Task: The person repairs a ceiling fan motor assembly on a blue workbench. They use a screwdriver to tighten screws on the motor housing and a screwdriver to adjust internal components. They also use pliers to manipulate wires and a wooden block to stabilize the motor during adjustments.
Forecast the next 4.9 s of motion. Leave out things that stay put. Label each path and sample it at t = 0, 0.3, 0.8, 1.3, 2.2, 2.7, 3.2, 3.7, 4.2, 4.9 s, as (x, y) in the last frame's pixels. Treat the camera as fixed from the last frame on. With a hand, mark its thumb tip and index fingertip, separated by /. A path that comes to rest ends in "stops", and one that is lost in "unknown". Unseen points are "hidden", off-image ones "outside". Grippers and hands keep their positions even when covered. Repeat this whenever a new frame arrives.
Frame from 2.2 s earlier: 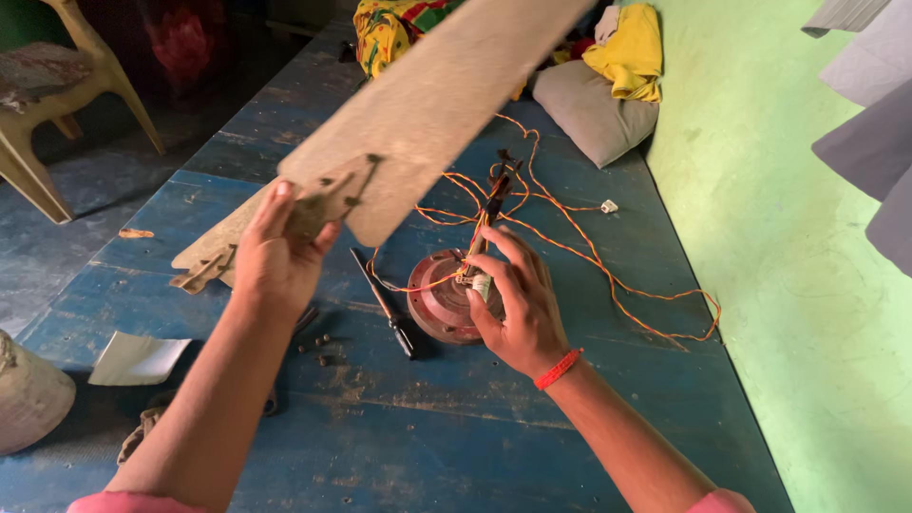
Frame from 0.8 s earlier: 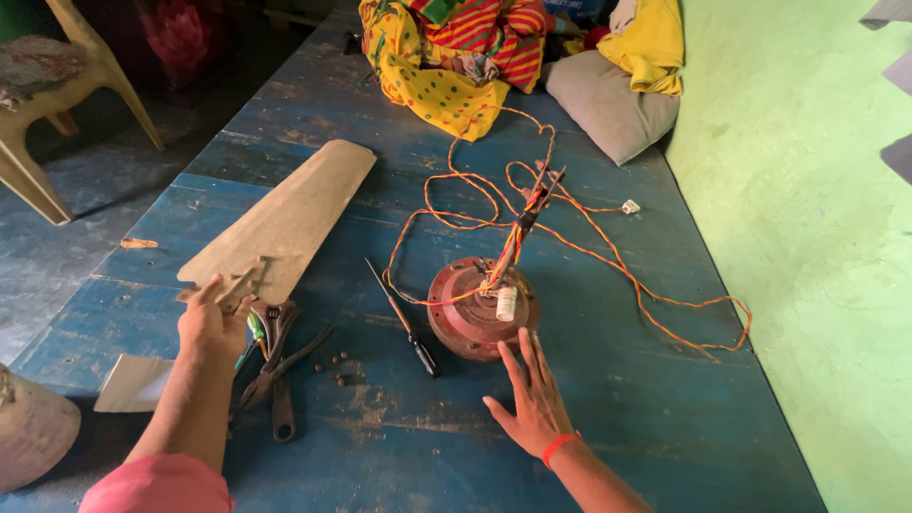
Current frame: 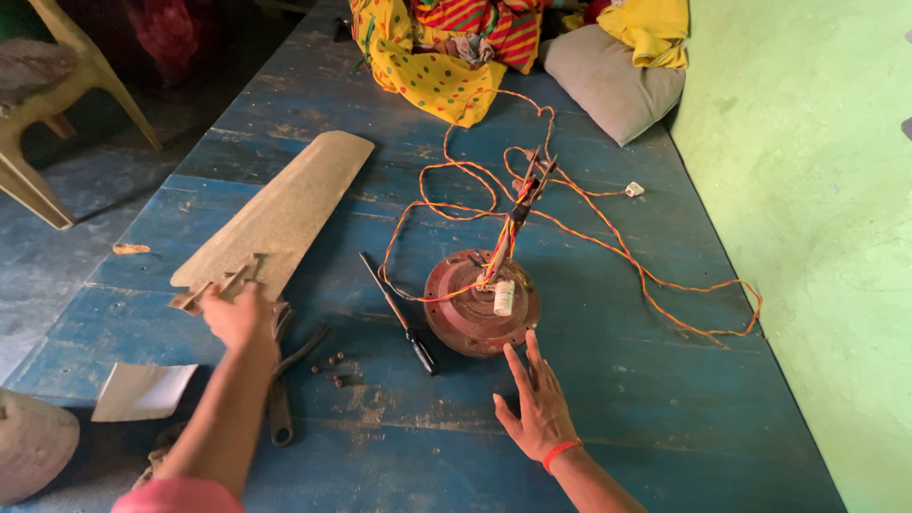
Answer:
left hand: (255, 284)/(215, 285) (387, 323)/(375, 297) (427, 342)/(412, 319) (426, 344)/(414, 320) (426, 345)/(412, 320) (425, 344)/(410, 317) (465, 292)/(454, 278) (428, 231)/(418, 229) (450, 258)/(433, 242) (439, 274)/(439, 268)
right hand: (498, 398)/(512, 342) (500, 395)/(514, 341) (502, 397)/(514, 341) (501, 397)/(512, 341) (501, 395)/(511, 340) (501, 396)/(510, 340) (500, 393)/(510, 340) (502, 393)/(511, 339) (501, 386)/(522, 334) (533, 303)/(529, 291)

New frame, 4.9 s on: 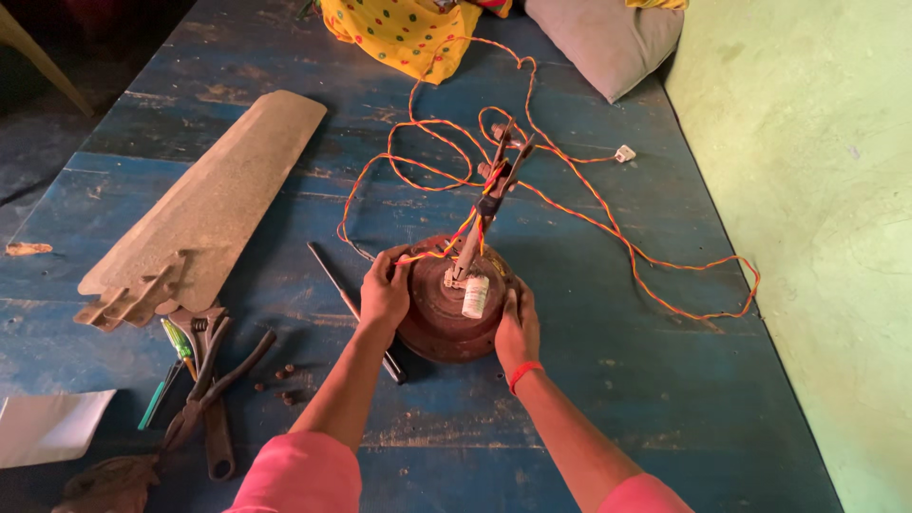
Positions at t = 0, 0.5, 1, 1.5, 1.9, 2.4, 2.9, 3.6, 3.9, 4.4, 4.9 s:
maroon fan motor with downrod: (453, 296) (479, 310) (496, 322) (507, 331) stops
black-handled screwdriver: (355, 312) (355, 312) (355, 312) (364, 367) (426, 454) hidden hidden hidden hidden hidden hidden
left hand: (406, 261)/(405, 252) (421, 275)/(421, 264) (414, 307)/(409, 278) (394, 350)/(375, 327) (409, 291)/(404, 281) (514, 293)/(498, 262) (523, 294)/(508, 267) (555, 280)/(536, 259) (542, 293)/(521, 263) (546, 326)/(560, 253) (532, 338)/(543, 278)
right hand: (513, 291)/(509, 275) (545, 302)/(536, 289) (562, 335)/(568, 327) (550, 364)/(581, 334) (558, 354)/(583, 305) (539, 375)/(561, 326) (534, 372)/(556, 319) (527, 373)/(547, 316) stops

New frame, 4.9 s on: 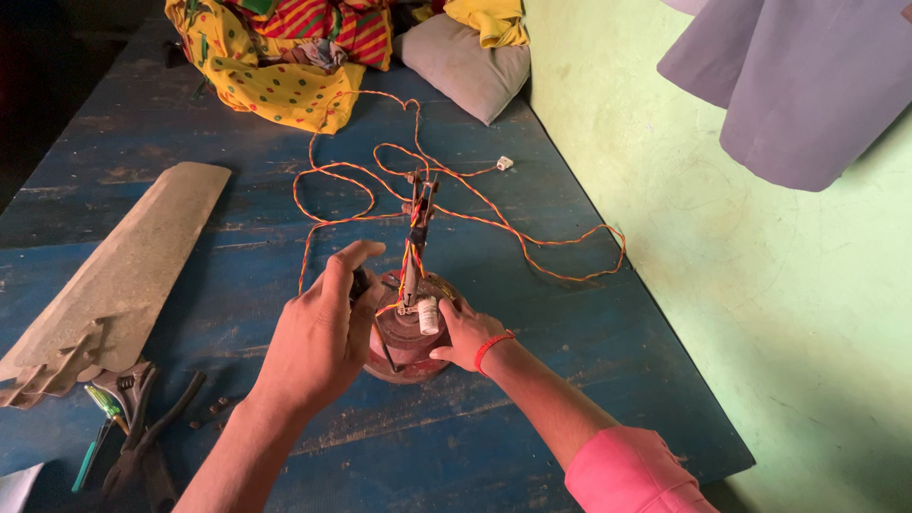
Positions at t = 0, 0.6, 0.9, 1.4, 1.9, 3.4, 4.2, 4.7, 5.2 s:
maroon fan motor with downrod: (409, 321) (409, 322) (410, 323) (409, 324) (403, 324) (407, 332) (382, 327) (374, 334) (362, 336)
left hand: (374, 293)/(368, 247) (377, 295)/(373, 249) (386, 272)/(388, 268) (409, 230)/(376, 273) (424, 243)/(388, 282) (423, 246)/(413, 285) (408, 248)/(419, 287) (363, 249)/(385, 276) (403, 247)/(419, 286)
right hand: (434, 354)/(445, 303) (435, 354)/(446, 302) (434, 355)/(446, 302) (435, 355)/(445, 298) (418, 212)/(409, 195) (397, 209)/(412, 219) (380, 209)/(406, 230) (372, 213)/(394, 232) (387, 228)/(378, 224)

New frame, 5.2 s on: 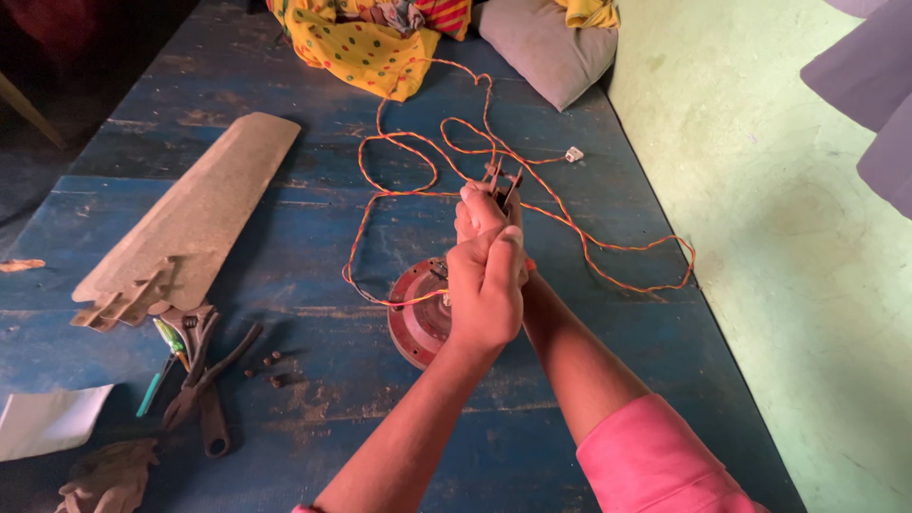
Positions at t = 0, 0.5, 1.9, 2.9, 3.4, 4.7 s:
black-handled screwdriver: hidden hidden hidden hidden (466, 337) (512, 295)
left hand: (510, 229)/(519, 272) (514, 220)/(519, 264) (502, 211)/(505, 255) (528, 214)/(513, 255) (511, 219)/(495, 262) (533, 255)/(502, 284)
right hand: (483, 205)/(472, 199) (473, 173)/(476, 193) (508, 295)/(501, 321) (478, 263)/(480, 247) (480, 268)/(485, 254) (476, 273)/(486, 264)

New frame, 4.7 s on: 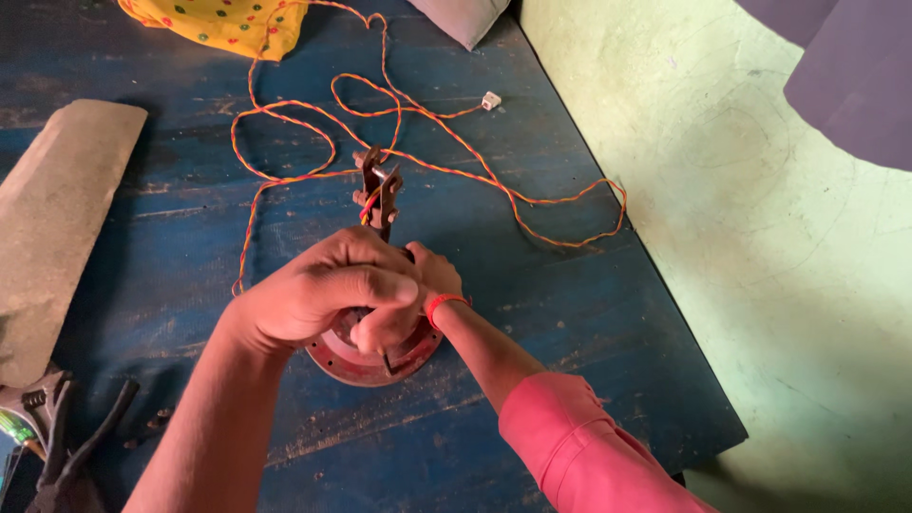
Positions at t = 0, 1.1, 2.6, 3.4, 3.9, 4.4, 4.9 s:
maroon fan motor with downrod: (375, 325) (365, 305) (369, 304) (365, 300) (370, 301) (370, 287) (375, 302)
left hand: (405, 290)/(371, 333) (423, 295)/(369, 346) (442, 296)/(402, 359) (422, 294)/(405, 340) (492, 339)/(428, 362) (505, 294)/(444, 338) (492, 325)/(440, 361)
right hand: (393, 264)/(405, 250) (384, 270)/(401, 264) (375, 275)/(397, 270) (376, 271)/(401, 266) (381, 273)/(401, 262) (395, 331)/(394, 290) (379, 266)/(392, 244)

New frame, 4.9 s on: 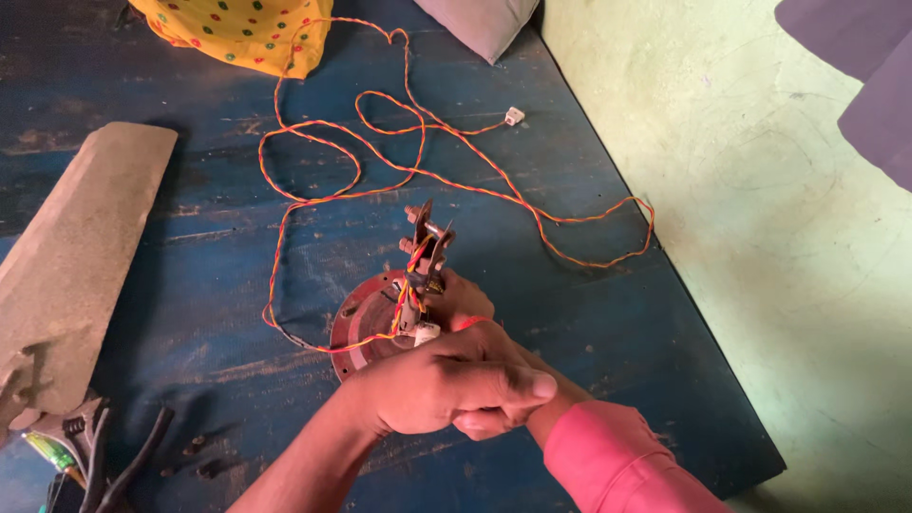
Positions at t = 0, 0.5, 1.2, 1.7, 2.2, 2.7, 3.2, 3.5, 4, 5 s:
left hand: (543, 390)/(485, 425) (493, 380)/(484, 389) (478, 372)/(441, 428) (460, 351)/(440, 413) (409, 305)/(418, 372) (411, 329)/(426, 390) (229, 420)/(263, 503) (303, 381)/(325, 451) (343, 320)/(355, 380) (374, 361)/(373, 438)
right hand: (404, 292)/(416, 267) (416, 296)/(440, 289) (412, 288)/(443, 284) (416, 284)/(444, 283) (409, 280)/(444, 286) (405, 278)/(442, 289) (421, 278)/(459, 302) (448, 313)/(452, 365) (446, 341)/(471, 385) (436, 271)/(452, 282)

